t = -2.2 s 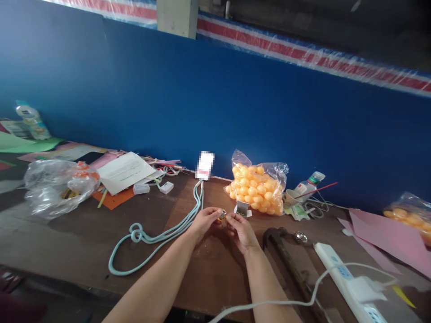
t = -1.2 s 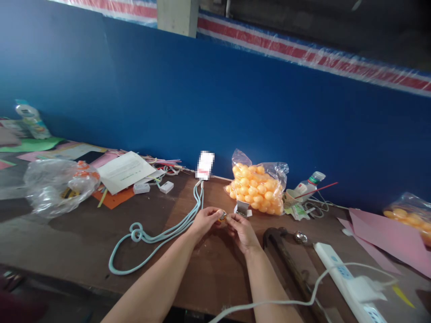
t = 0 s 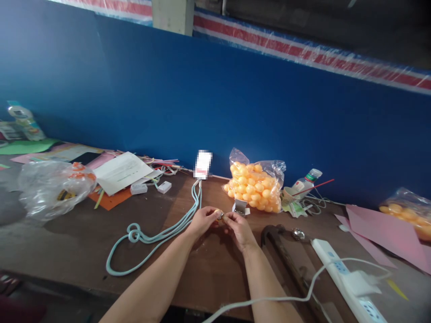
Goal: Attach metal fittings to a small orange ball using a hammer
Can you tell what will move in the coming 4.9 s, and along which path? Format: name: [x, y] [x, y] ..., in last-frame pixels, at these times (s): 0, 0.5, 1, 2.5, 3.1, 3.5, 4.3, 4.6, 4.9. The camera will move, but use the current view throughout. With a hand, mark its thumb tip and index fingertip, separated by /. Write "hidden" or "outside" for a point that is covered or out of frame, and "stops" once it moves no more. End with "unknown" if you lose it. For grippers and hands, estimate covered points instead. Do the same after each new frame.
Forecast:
claw hammer: [286, 257] [286, 257] [286, 257] [286, 257] [286, 257] [286, 257] [286, 257] [283, 254] [265, 244]
left hand: [223, 211]/[222, 214] [222, 211]/[222, 213] [222, 212]/[221, 213] [219, 206]/[221, 208] [220, 208]/[223, 206] [224, 212]/[225, 213] [220, 208]/[221, 207] [215, 205]/[218, 206] [215, 205]/[218, 207]
right hand: [224, 217]/[225, 219] [224, 216]/[226, 218] [223, 216]/[226, 218] [228, 210]/[225, 214] [227, 211]/[227, 215] [226, 212]/[226, 215] [279, 249]/[285, 247] [280, 250]/[282, 254] [263, 238]/[255, 238]

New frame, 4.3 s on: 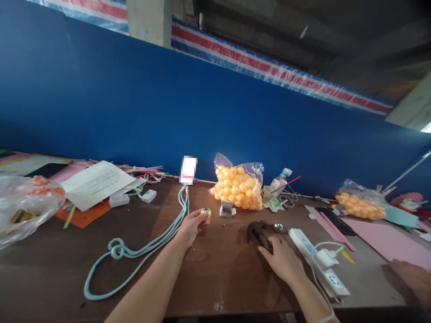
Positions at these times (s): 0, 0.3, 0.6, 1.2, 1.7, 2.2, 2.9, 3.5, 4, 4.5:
claw hammer: [268, 247] [267, 246] [251, 238] [226, 233] [229, 233] [228, 231] [257, 241] [267, 243] stops
left hand: [208, 212]/[208, 211] [203, 210]/[205, 210] [203, 209]/[205, 211] [205, 210]/[207, 209] [204, 210]/[206, 211] [204, 209]/[207, 211] [204, 208]/[205, 206] [202, 210]/[203, 207] stops
right hand: [264, 244]/[268, 241] [265, 244]/[267, 248] [249, 235]/[242, 237] [225, 237]/[222, 242] [228, 240]/[224, 244] [226, 241]/[224, 249] [259, 245]/[259, 243] [247, 231]/[243, 227] [225, 227]/[222, 229] [213, 209]/[212, 211]

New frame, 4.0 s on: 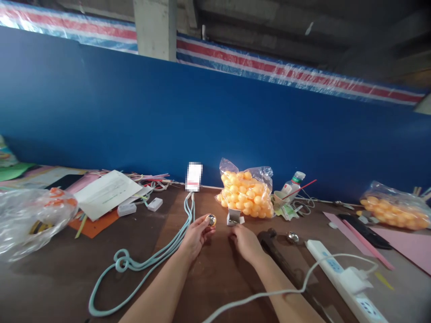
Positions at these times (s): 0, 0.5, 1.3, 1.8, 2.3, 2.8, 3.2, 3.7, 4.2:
right hand: [234, 236]/[231, 238] [221, 216]/[220, 219] [219, 224]/[219, 225] stops

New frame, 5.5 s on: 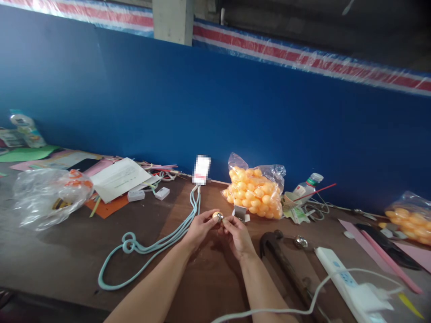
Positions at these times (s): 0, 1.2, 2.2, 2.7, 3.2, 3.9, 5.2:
claw hammer: [285, 263] [285, 263] [285, 263] [285, 263] [285, 263] [285, 263] [244, 238]
right hand: [225, 220]/[226, 223] [227, 217]/[226, 222] [226, 215]/[225, 220] [222, 217]/[224, 221] [227, 213]/[224, 218] [228, 213]/[226, 218] [244, 245]/[242, 251]

